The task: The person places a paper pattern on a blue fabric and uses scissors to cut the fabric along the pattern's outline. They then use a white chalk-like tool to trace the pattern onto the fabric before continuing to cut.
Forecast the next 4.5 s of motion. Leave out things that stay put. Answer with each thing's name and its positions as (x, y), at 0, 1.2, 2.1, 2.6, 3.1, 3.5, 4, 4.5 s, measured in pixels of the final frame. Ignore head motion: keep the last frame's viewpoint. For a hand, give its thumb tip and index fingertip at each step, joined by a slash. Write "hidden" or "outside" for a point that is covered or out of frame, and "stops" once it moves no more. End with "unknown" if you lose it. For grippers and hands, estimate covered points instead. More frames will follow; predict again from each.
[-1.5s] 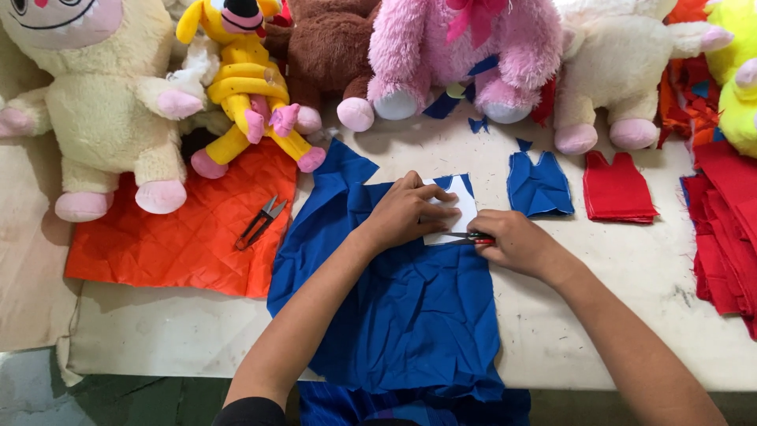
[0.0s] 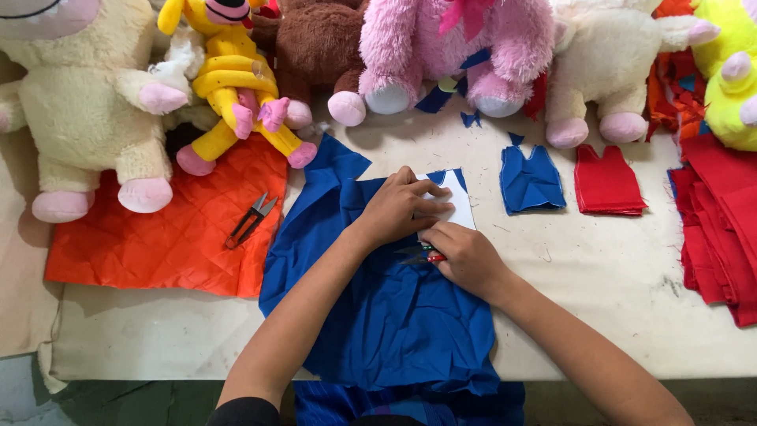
white paper pattern: (450, 201) (447, 202) (439, 216) (437, 207) (422, 229) (437, 215) stops
red-handled thread snips: (428, 257) (503, 198) (412, 213) (404, 230) (400, 220) (399, 202) (405, 188) (399, 203)
left hand: (442, 222)/(453, 206) (440, 224)/(449, 215) (449, 234)/(457, 230) (445, 236)/(459, 236) (445, 236)/(453, 236) (445, 240)/(451, 237) (447, 241)/(449, 222) (446, 244)/(451, 236)
right hand: (428, 250)/(421, 241) (485, 188)/(487, 188) (414, 221)/(403, 220) (419, 238)/(411, 237) (419, 230)/(409, 227) (414, 211)/(407, 208) (422, 196)/(413, 192) (413, 209)/(404, 206)

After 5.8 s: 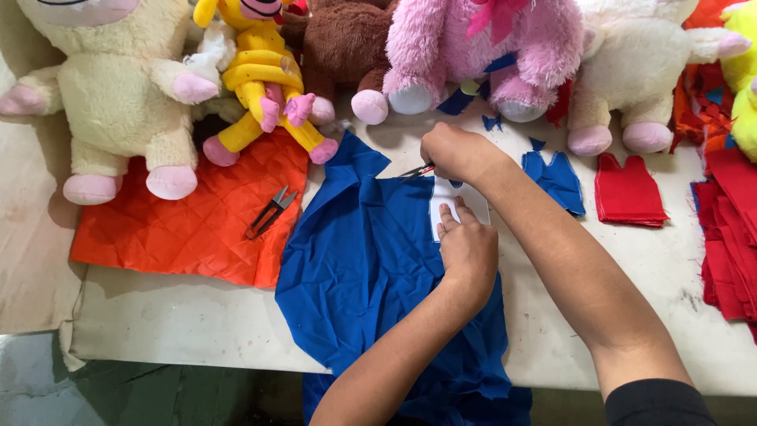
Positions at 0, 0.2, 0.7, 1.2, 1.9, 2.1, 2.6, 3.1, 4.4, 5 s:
red-handled thread snips: (422, 169) (434, 155) (432, 180) (436, 151) (497, 154) (511, 156) (523, 159) (512, 158) (489, 162) (488, 162)
small pale chalk fragment: hidden hidden hidden hidden (463, 157) (478, 151) (484, 148) (478, 153) (460, 158) (458, 161)
larger pale yellow chalk piece: (470, 88) (470, 88) (470, 88) (470, 88) (470, 88) (470, 88) (457, 120) (441, 163) (445, 164) (449, 169)
left hand: (467, 242)/(469, 216) (467, 243)/(471, 218) (468, 243)/(470, 216) (468, 235)/(466, 214) (455, 202)/(429, 166) (446, 157)/(438, 148) (473, 100)/(476, 98) (436, 161)/(443, 145) (446, 171)/(445, 141) (452, 178)/(448, 153)
right hand: (443, 172)/(434, 166) (444, 162)/(441, 156) (441, 188)/(434, 181) (434, 156)/(433, 148) (466, 159)/(469, 156) (483, 153)/(483, 152) (487, 153)/(490, 152) (479, 154)/(484, 145) (464, 160)/(464, 157) (466, 165)/(464, 159)

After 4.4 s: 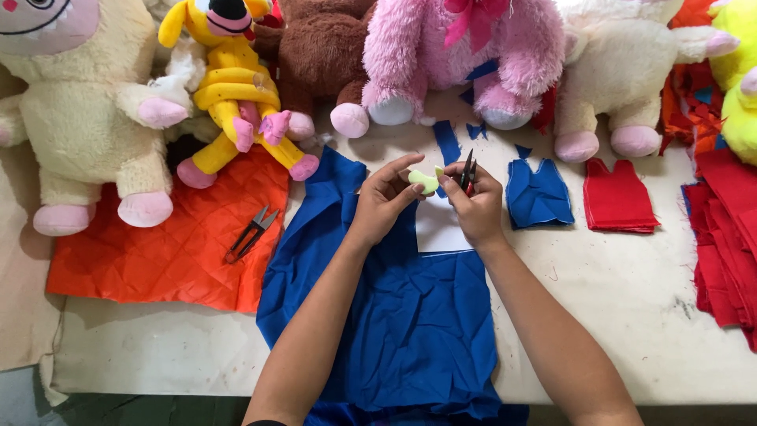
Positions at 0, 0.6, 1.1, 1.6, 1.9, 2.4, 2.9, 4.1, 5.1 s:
red-handled thread snips: (468, 175) (468, 175) (461, 177) (454, 179) (449, 184) (447, 186) (451, 184) (464, 172) (476, 144)
small pale chalk fragment: (439, 172) (437, 175) (433, 181) (435, 184) (427, 189) (424, 189) (424, 187) (429, 183) hidden
larger pale yellow chalk piece: (422, 181) (427, 185) (425, 188) (427, 190) (411, 213) stops
left hand: (424, 187)/(422, 156) (431, 193)/(426, 168) (430, 192)/(427, 176) (432, 192)/(430, 177) (429, 187)/(429, 178) (421, 180)/(422, 173) (419, 179)/(421, 171) (429, 185)/(432, 173) (386, 162)/(389, 152)
right hand: (443, 174)/(443, 170) (445, 179)/(443, 172) (434, 182)/(435, 178) (435, 189)/(434, 188) (428, 191)/(426, 192) (426, 193)/(423, 193) (428, 187)/(425, 189) (439, 179)/(433, 181) (455, 146)/(460, 137)

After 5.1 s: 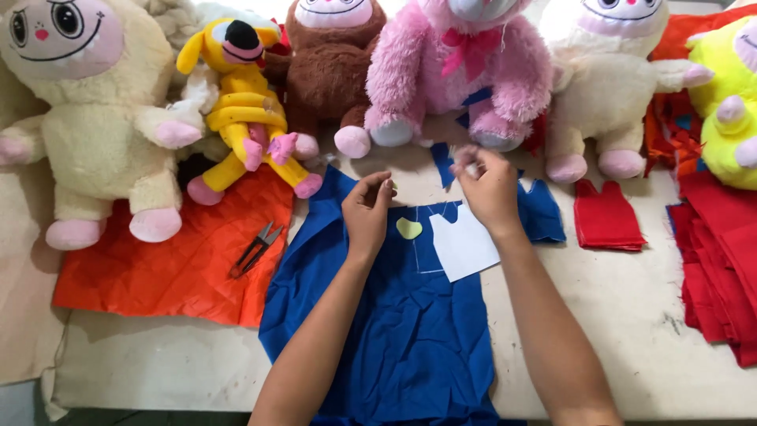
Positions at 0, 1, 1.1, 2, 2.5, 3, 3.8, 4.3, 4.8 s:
white paper pattern: (464, 244) (464, 244) (464, 244) (464, 244) (466, 239) (490, 172) (496, 170) (461, 243) (423, 264)
red-handled thread snips: (473, 166) (478, 173) (471, 177) (491, 160) (468, 199) (517, 155) (527, 158) (507, 233) (471, 221)
large blue fabric: (384, 317) (384, 317) (384, 317) (384, 317) (384, 317) (384, 317) (388, 303) (391, 298) (385, 309)
larger pale yellow chalk piece: (408, 228) (407, 224) (404, 221) (446, 123) stops
left hand: (388, 181)/(390, 172) (416, 237)/(409, 218) (415, 232)/(407, 217) (411, 198)/(407, 199) (430, 217)/(419, 205) (405, 196)/(406, 189) (435, 219)/(424, 197) (373, 223)/(363, 195) (366, 219)/(371, 195)
right hand: (453, 167)/(458, 159) (459, 174)/(463, 168) (453, 186)/(453, 179) (465, 165)/(466, 161) (461, 235)/(471, 215) (492, 163)/(503, 163) (495, 152)/(511, 153) (479, 220)/(487, 226) (429, 223)/(448, 223)

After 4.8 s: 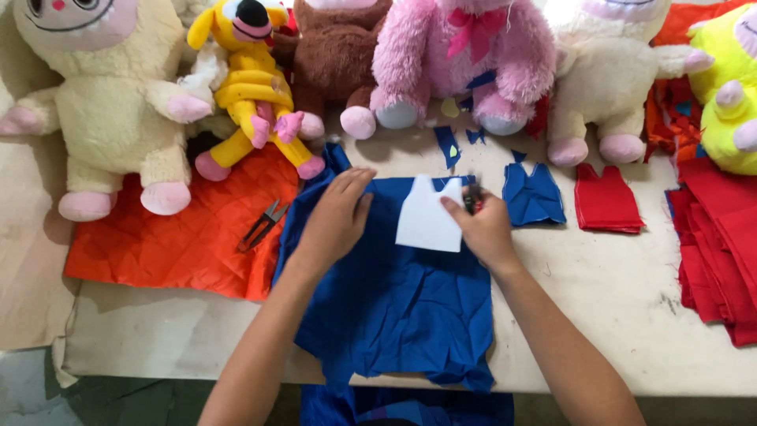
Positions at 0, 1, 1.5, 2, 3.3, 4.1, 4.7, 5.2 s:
white paper pattern: (429, 215) (403, 202) stops
red-handled thread snips: (473, 198) (459, 192) stops
left hand: (370, 195)/(376, 171) (415, 232)/(421, 208) stops
right hand: (432, 199)/(450, 201) (449, 189)/(450, 190) stops

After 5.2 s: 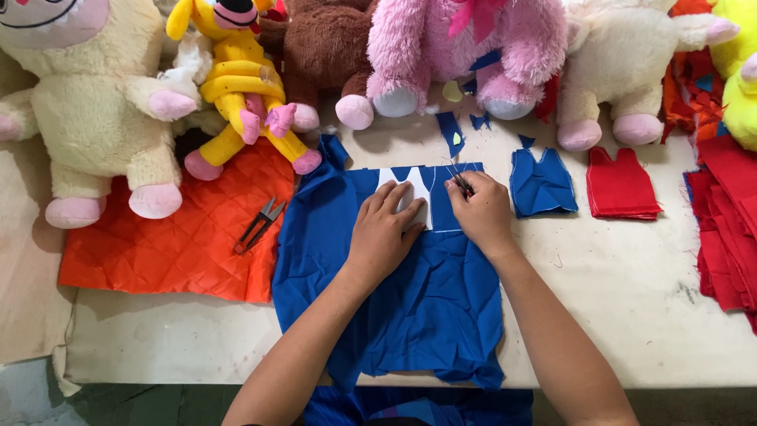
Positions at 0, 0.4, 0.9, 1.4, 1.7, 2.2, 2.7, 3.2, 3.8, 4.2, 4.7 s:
red-handled thread snips: (462, 185) (462, 184) (462, 184) (462, 184) (462, 184) (468, 170) (479, 132) (463, 134) (445, 155) (435, 156) (429, 159)
small pale chalk fragment: (457, 138) (457, 138) (457, 138) (457, 138) (457, 138) (457, 138) (457, 138) (447, 149) (433, 163) (423, 166) (420, 169)
right hand: (452, 182)/(451, 186) (452, 181)/(452, 187) (452, 181)/(452, 186) (452, 183)/(451, 188) (451, 183)/(452, 189) (455, 178)/(454, 190) (469, 136)/(471, 130) (457, 145)/(464, 135) (439, 164)/(433, 156) (428, 163)/(425, 158) (424, 167)/(422, 160)

